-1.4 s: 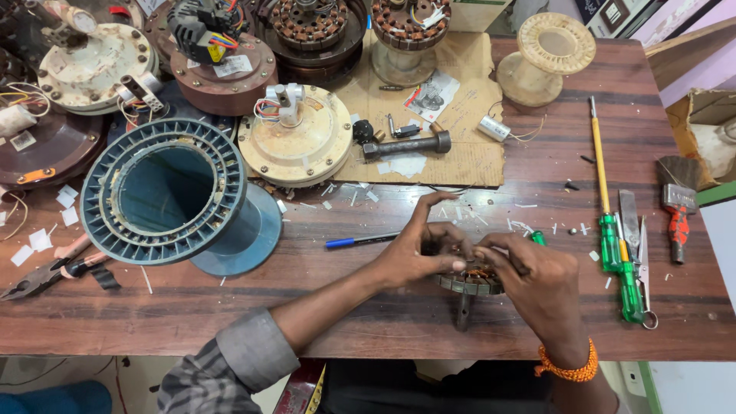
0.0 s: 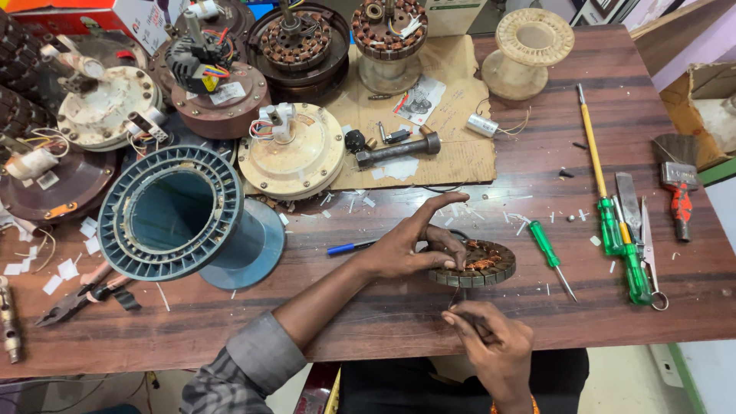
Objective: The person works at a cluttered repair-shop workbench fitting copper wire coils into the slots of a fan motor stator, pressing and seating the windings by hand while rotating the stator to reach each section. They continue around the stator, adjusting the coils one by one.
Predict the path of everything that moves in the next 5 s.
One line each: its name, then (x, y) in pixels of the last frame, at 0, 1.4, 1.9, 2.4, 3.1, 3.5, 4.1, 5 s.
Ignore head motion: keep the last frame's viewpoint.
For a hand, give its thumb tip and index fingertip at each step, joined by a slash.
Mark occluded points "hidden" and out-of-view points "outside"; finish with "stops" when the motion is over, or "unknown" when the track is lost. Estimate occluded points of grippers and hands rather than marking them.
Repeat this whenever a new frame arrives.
left hand: (453, 266)/(466, 198) (468, 291)/(480, 268) (473, 290)/(480, 275) (467, 256)/(452, 191) (465, 269)/(470, 213) (485, 290)/(484, 232) (451, 274)/(467, 251) (466, 288)/(460, 253)
right hand: (451, 316)/(459, 309) (492, 273)/(496, 261) (485, 242)/(485, 233) (480, 233)/(483, 224) (486, 302)/(491, 296) (494, 298)/(498, 297) (497, 286)/(505, 278) (482, 237)/(485, 233)

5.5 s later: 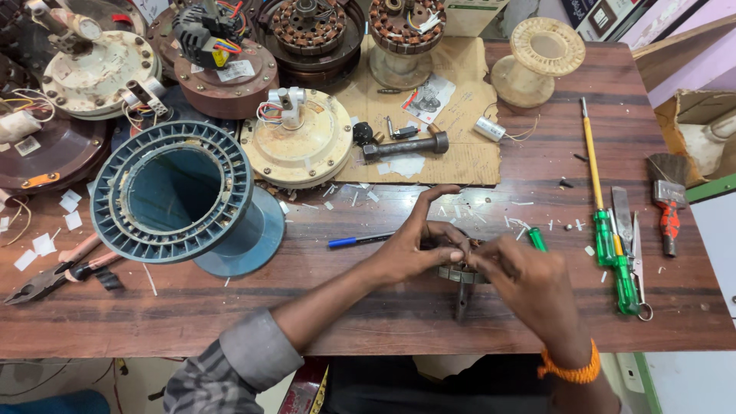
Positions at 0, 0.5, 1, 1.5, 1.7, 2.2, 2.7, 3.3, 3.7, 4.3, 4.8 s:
left hand: (462, 257)/(457, 192) (453, 264)/(466, 193) (451, 262)/(464, 189) (452, 265)/(467, 198) (450, 262)/(461, 202) (462, 283)/(471, 245) (462, 282)/(463, 256) (459, 288)/(467, 258) (465, 301)/(468, 256) (463, 263)/(467, 187) (455, 267)/(471, 194)
right hand: (472, 261)/(482, 254) (453, 296)/(460, 292) (451, 295)/(459, 290) (462, 302)/(467, 296) (465, 307)/(468, 300) (498, 300)/(498, 293) (500, 265)/(499, 260) (504, 252)/(505, 246) (489, 234)/(490, 227) (476, 273)/(485, 267) (454, 295)/(460, 288)

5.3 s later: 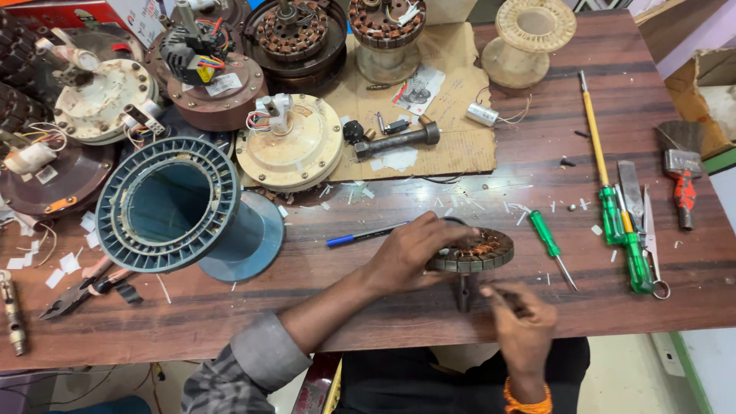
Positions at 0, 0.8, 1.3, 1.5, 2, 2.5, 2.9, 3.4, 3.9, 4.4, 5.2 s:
fan motor stator with copper windings and shaft: (470, 251) (472, 250) (472, 252) (471, 252) (478, 254) (475, 252) (479, 252) (473, 251) (462, 209) stops
left hand: (458, 278)/(473, 230) (472, 281)/(461, 245) (472, 280)/(462, 244) (479, 281)/(466, 231) (469, 258)/(470, 203) (461, 261)/(475, 187) (458, 259)/(473, 187) (462, 277)/(469, 207) (450, 223)/(455, 190) (442, 224)/(447, 199) (440, 213)/(446, 192)
right hand: (487, 289)/(491, 286) (495, 259)/(497, 250) (479, 238)/(484, 233) (480, 240)/(491, 234) (487, 270)/(497, 259) (467, 287)/(475, 281) (472, 288)/(479, 285) (487, 285)/(492, 283) (487, 232)/(487, 222) (482, 236)/(483, 229) (491, 232)/(486, 227)

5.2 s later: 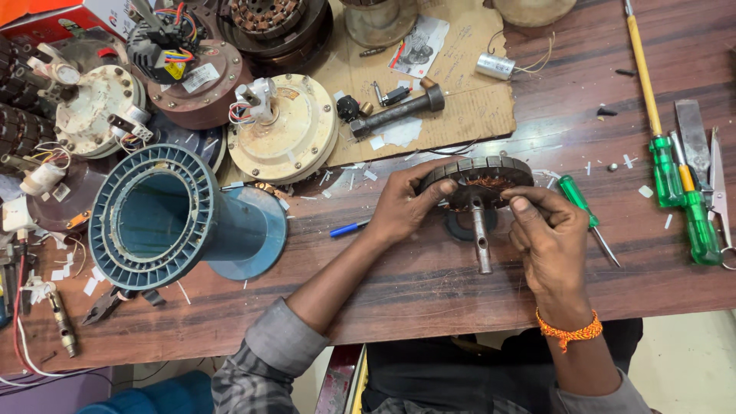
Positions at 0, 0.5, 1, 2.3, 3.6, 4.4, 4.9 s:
fan motor stator with copper windings and shaft: (476, 182) (476, 183) (476, 179) (476, 183) (469, 178) (470, 180) (492, 219)
left hand: (455, 185)/(461, 160) (455, 187)/(463, 162) (454, 183)/(459, 160) (450, 188)/(459, 164) (434, 177)/(446, 165) (442, 188)/(447, 162) (464, 247)/(487, 209)
right hand: (515, 201)/(509, 195) (521, 198)/(512, 193) (526, 197)/(519, 192) (503, 244)/(505, 237) (507, 242)/(503, 240) (510, 240)/(505, 238) (522, 240)/(519, 243)

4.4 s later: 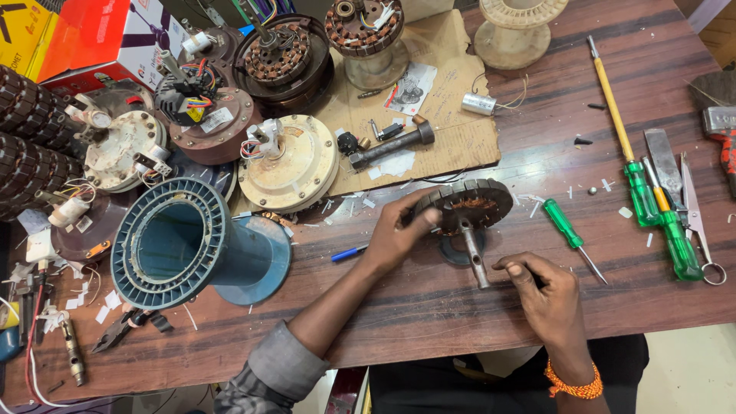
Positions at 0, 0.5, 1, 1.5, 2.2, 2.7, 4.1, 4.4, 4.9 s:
fan motor stator with copper windings and shaft: (463, 207) (487, 244) (485, 243) (487, 251) (484, 261) (491, 261) (494, 242) stops
left hand: (437, 216)/(442, 192) (461, 271)/(480, 234) (453, 246)/(471, 227) (476, 259)/(478, 245) (470, 265)/(477, 250) (483, 268)/(488, 255) (487, 246)/(486, 237) (483, 245)/(483, 235) (475, 302)/(504, 234)
right hand: (505, 264)/(501, 263) (515, 263)/(514, 267) (515, 273)/(507, 270) (515, 286)/(504, 281) (527, 308)/(506, 304) (537, 305)/(516, 302) (517, 270)/(513, 269) (513, 270)/(509, 267) (504, 272)/(503, 266)

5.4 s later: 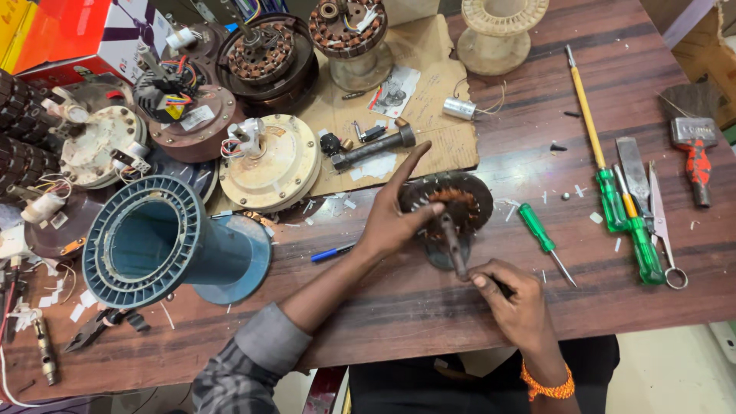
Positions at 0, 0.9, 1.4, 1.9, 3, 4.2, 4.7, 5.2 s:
fan motor stator with copper windings and shaft: (446, 205) (459, 232) (464, 221) (457, 211) (460, 246) (471, 247) (469, 241) (460, 237)
left hand: (439, 218)/(425, 153) (456, 230)/(437, 159) (459, 228)/(443, 154) (454, 226)/(459, 156) (432, 279)/(466, 234) (461, 247)/(463, 236) (462, 241)/(463, 229) (452, 236)/(457, 226)
right hand: (475, 276)/(474, 276) (481, 286)/(477, 283) (487, 279)/(485, 280) (508, 263)/(492, 266) (502, 269)/(506, 273) (513, 268)/(516, 276) (482, 283)/(493, 275) (463, 278)/(470, 270)

